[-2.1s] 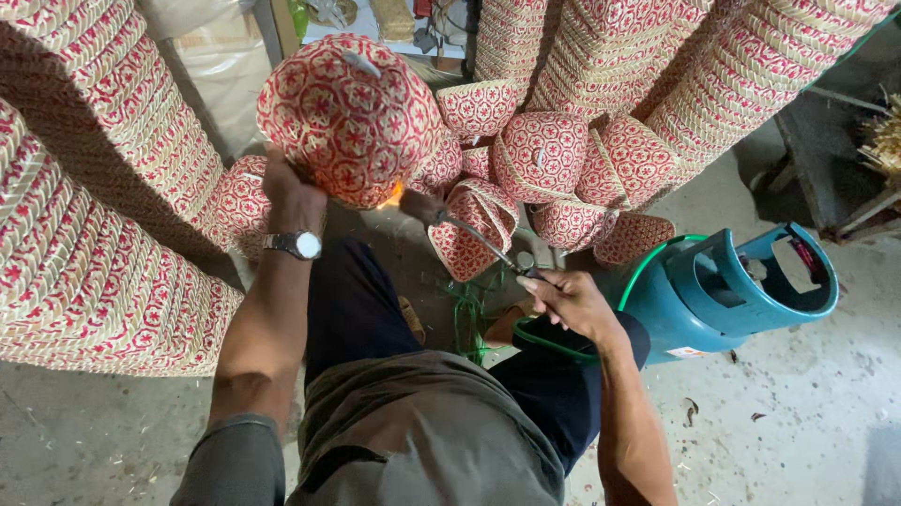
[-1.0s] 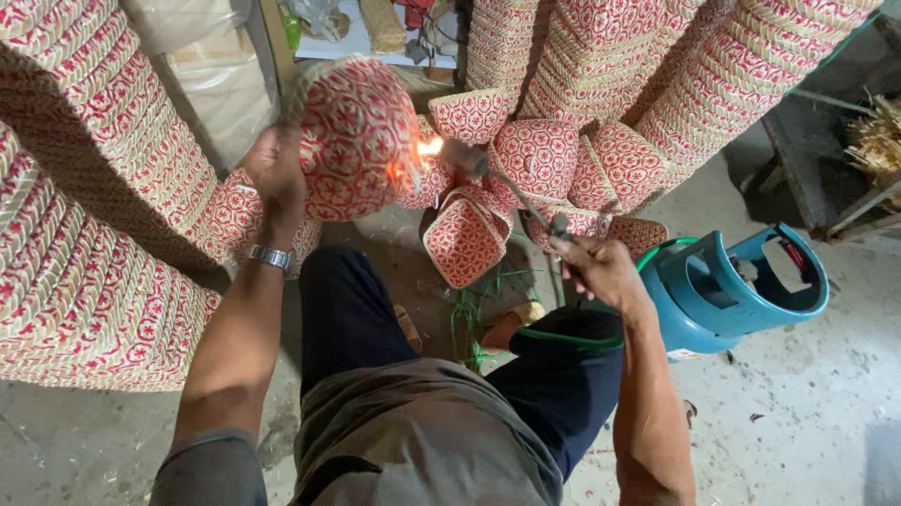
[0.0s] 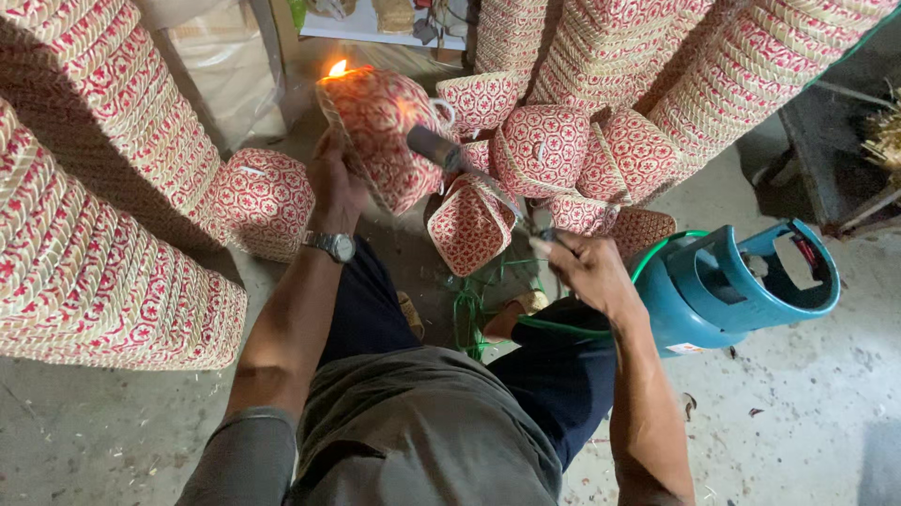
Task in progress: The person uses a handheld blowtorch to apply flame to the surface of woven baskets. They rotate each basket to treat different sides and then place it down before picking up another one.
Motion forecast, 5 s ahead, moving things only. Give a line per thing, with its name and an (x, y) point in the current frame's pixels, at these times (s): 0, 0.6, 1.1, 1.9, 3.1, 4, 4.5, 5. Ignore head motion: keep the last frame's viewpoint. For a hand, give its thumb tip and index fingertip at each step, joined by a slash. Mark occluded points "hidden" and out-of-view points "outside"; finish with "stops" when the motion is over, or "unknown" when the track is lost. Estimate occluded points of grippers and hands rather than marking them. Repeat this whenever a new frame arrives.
red patterned woven basket: (383, 136) (365, 112) (354, 123) (263, 155) (258, 162) (260, 164) (258, 173) (265, 185)
gas blowtorch with green hose: (498, 194) (515, 208) (466, 181) (573, 159) (567, 157) (531, 151) (557, 142) (570, 131)
left hand: (338, 127)/(350, 118) (290, 122)/(303, 106) (309, 122)/(315, 123) (220, 182)/(226, 177) (282, 145)/(279, 136) (259, 154)/(243, 133) (269, 180)/(232, 144) (425, 203)/(423, 191)
right hand: (542, 251)/(541, 245) (556, 252)/(558, 275) (520, 218)/(518, 217) (597, 219)/(592, 238) (588, 215)/(585, 229) (545, 197)/(545, 222) (562, 192)/(553, 208) (555, 175)/(555, 190)

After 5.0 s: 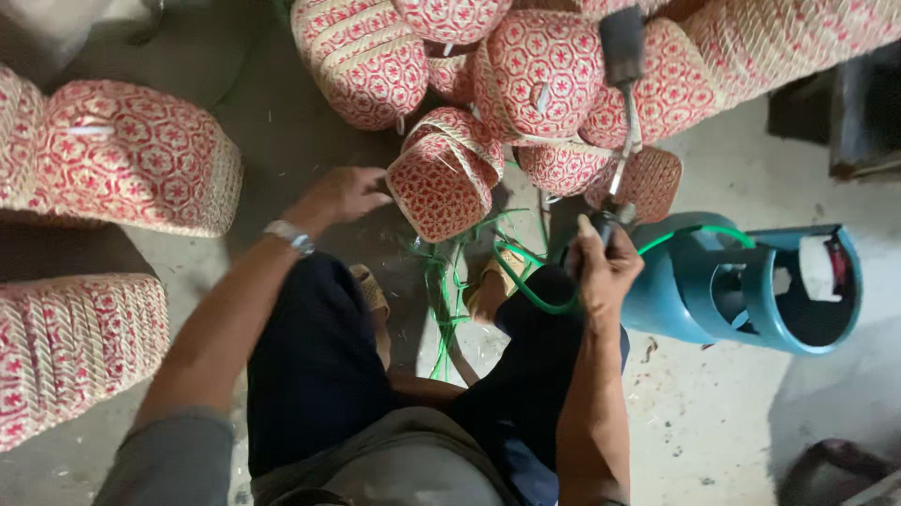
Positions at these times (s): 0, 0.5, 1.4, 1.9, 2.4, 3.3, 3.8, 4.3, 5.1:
red patterned woven basket: (438, 191) (426, 186) (439, 228) (478, 283) (455, 251) (451, 178) (424, 186) (410, 175) (363, 94)
gas blowtorch with green hose: (625, 148) (568, 146) (572, 177) (650, 205) (643, 240) (483, 328) (524, 331) (593, 336) (545, 363)
left hand: (387, 199)/(384, 172) (474, 196)/(468, 193) (486, 320)/(488, 309) (414, 296)/(371, 241) (386, 294)/(381, 298) (381, 259)/(378, 243) (342, 251)/(328, 214) (328, 262)/(322, 222) (297, 228)/(296, 222)
right hand: (588, 222)/(583, 241) (558, 233)/(565, 245) (527, 265)/(559, 268) (588, 295)/(606, 309) (614, 332)/(609, 336) (505, 406)/(515, 380) (551, 412)/(562, 385) (593, 419)/(605, 401) (567, 440)/(577, 427)

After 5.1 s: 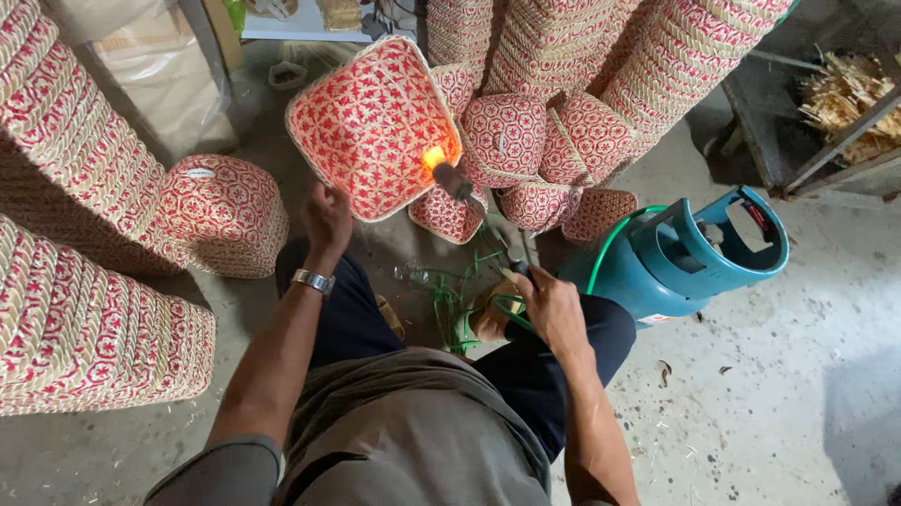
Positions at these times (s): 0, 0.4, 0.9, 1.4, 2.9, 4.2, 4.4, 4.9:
red patterned woven basket: (374, 129) (418, 168) (383, 138) (399, 147) (406, 185) (472, 221) (469, 252) (441, 251)
gas blowtorch with green hose: (490, 224) (465, 198) (484, 215) (454, 224) (473, 186) (570, 163) (562, 173) (531, 185)
left hand: (338, 185)/(337, 188) (383, 217)/(381, 208) (352, 200)/(338, 176) (362, 203)/(345, 178) (373, 230)/(369, 214) (428, 280)/(431, 277) (397, 223)/(385, 193) (392, 223)/(377, 232)
right hand: (516, 276)/(526, 278) (482, 253)/(493, 248) (495, 268)/(508, 270) (475, 269)/(490, 276) (490, 251)/(494, 244) (540, 237)/(556, 229) (539, 248)/(554, 241) (542, 254)/(551, 241)

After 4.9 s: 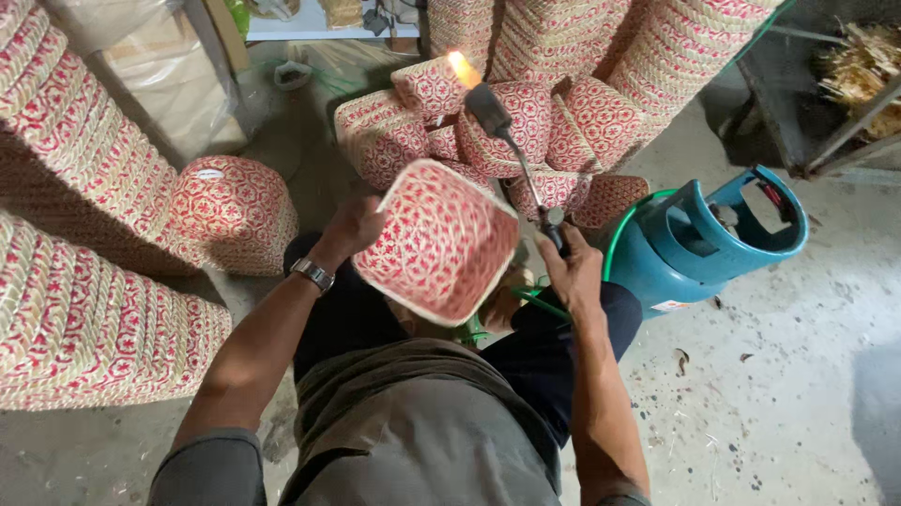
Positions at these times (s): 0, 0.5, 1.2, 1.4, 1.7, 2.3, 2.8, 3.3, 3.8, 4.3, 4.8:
red patterned woven basket: (438, 242) (428, 187) (410, 185) (411, 185) (410, 178) (401, 155) (389, 145) (359, 121) (356, 128) (347, 121) (367, 145)
gas blowtorch with green hose: (525, 171) (434, 215) (445, 186) (482, 179) (467, 181) (457, 199) (435, 187) (429, 211) (457, 194) (460, 207) (466, 212)
left hand: (387, 215)/(373, 225) (380, 218)/(384, 210) (376, 219)/(368, 201) (373, 219)/(367, 200) (379, 216)/(381, 204) (377, 211)/(376, 197) (370, 208)/(364, 195) (352, 199)/(341, 182) (351, 203)/(335, 181) (342, 197)/(326, 176) (349, 205)/(336, 190)
right hand: (538, 242)/(548, 229) (464, 258)/(475, 248) (477, 234)/(494, 228) (492, 228)/(505, 223) (481, 232)/(493, 221) (471, 242)/(482, 232) (457, 234)/(470, 227) (470, 258)/(482, 242) (478, 258)/(490, 246) (492, 261)/(505, 247) (486, 262)/(500, 253)

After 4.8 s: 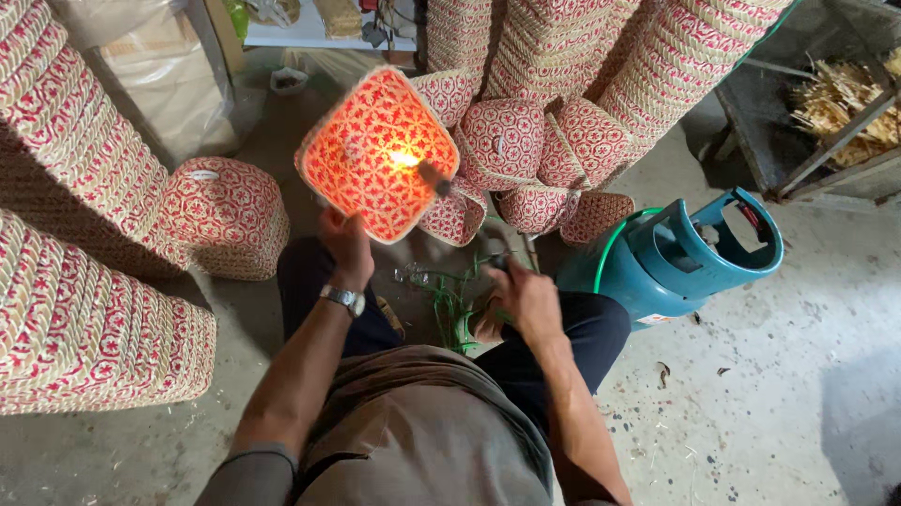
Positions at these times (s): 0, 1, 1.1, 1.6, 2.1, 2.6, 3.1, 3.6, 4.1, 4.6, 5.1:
red patterned woven basket: (377, 155) (377, 153) (380, 161) (406, 175) (433, 203) (392, 173) (380, 160) (382, 164) (392, 170) (383, 172) (367, 173)
gas blowtorch with green hose: (474, 222) (507, 216) (507, 220) (498, 201) (473, 201) (532, 230) (527, 228) (508, 234) (500, 219) (493, 209) (527, 205)
left hand: (357, 213)/(344, 198) (321, 165)/(315, 175) (323, 166)/(316, 177) (352, 169)/(340, 183) (380, 181)/(371, 193) (358, 121)/(359, 109) (374, 110)/(377, 98) (383, 147)/(368, 120) (386, 162)/(396, 144) (364, 155)/(370, 140) (321, 136)/(326, 147)
right hand: (493, 271)/(506, 263) (527, 271)/(536, 267) (529, 268)/(536, 265) (513, 259)/(522, 253) (504, 261)/(513, 250) (565, 291)/(556, 307) (564, 291)/(555, 302) (540, 287)/(537, 291) (525, 271)/(530, 265) (533, 264)/(528, 259) (564, 255)/(562, 276)

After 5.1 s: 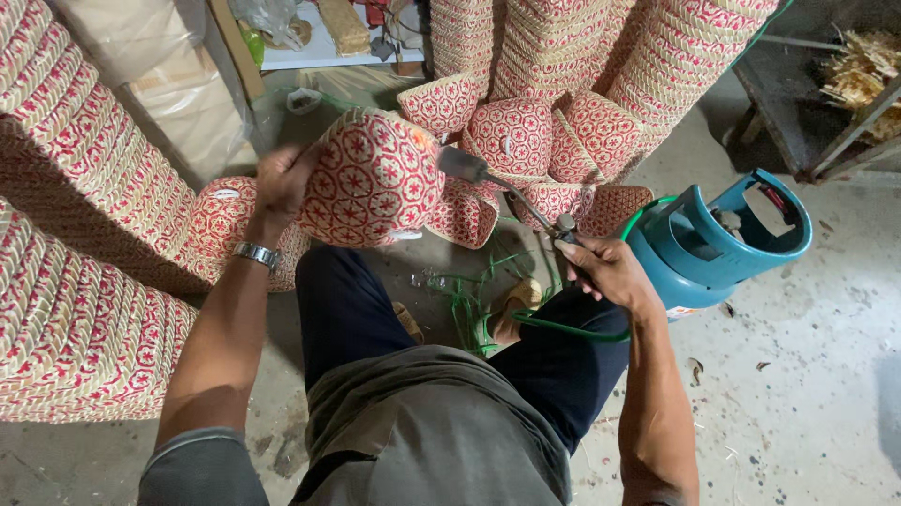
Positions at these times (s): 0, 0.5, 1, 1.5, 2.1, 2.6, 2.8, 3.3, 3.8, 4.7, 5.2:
red patterned woven basket: (366, 179) (356, 170) (342, 166) (323, 138) (335, 134) (331, 133) (339, 139) (356, 147) (382, 157) (342, 124) (334, 111)
gas blowtorch with green hose: (524, 200) (524, 196) (518, 195) (509, 211) (503, 207) (498, 212) (517, 185) (497, 191) (492, 179) (487, 222) (525, 194)
left hand: (318, 146)/(325, 157) (286, 143)/(302, 155) (253, 150)/(281, 148) (256, 161)/(277, 140) (269, 163)/(291, 144) (258, 150)/(277, 142) (259, 145)/(278, 141) (297, 145)/(310, 146) (334, 164)/(346, 170) (300, 153)/(307, 136) (269, 143)/(281, 127)
right hand: (564, 247)/(564, 268) (568, 245)/(561, 257) (566, 246)/(567, 268) (556, 259)/(556, 279) (543, 262)/(538, 267) (548, 259)/(550, 279) (560, 247)/(554, 259) (548, 243)/(554, 262) (537, 239)/(544, 230) (531, 272)/(531, 262) (564, 249)/(563, 269)

